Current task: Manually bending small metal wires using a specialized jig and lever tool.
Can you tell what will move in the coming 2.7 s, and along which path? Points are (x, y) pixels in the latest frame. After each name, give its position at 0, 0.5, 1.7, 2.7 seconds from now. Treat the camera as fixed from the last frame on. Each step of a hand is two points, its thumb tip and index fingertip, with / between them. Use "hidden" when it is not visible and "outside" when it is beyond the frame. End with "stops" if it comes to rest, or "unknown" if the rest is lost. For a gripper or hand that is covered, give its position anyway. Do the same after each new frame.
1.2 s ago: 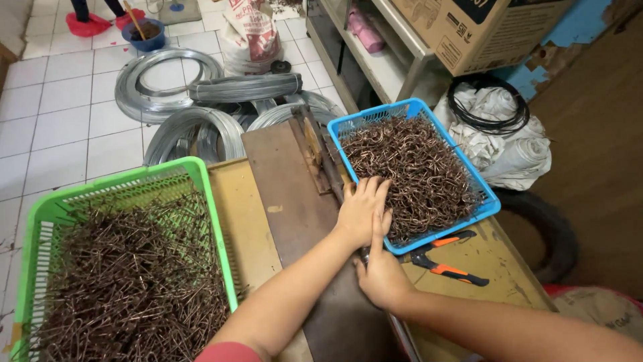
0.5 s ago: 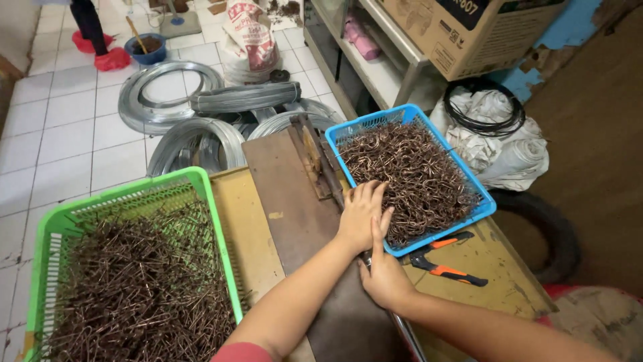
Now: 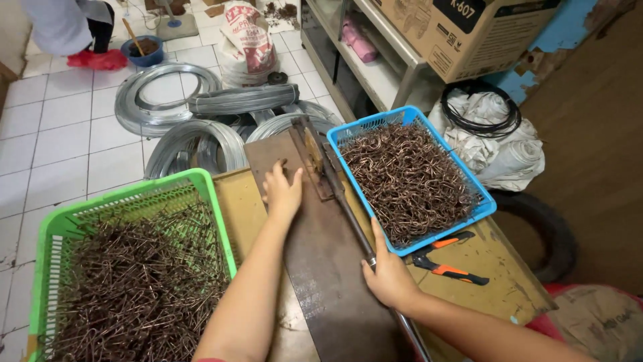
long metal jig lever: (369, 257) (367, 255) (379, 243) (363, 252)
left hand: (300, 169)/(283, 161) (305, 168)/(307, 165) (309, 173)/(311, 168) (397, 208)/(394, 207)
right hand: (364, 262)/(378, 216) (361, 264)/(369, 225) (365, 259)/(376, 214) (353, 258)/(362, 229)

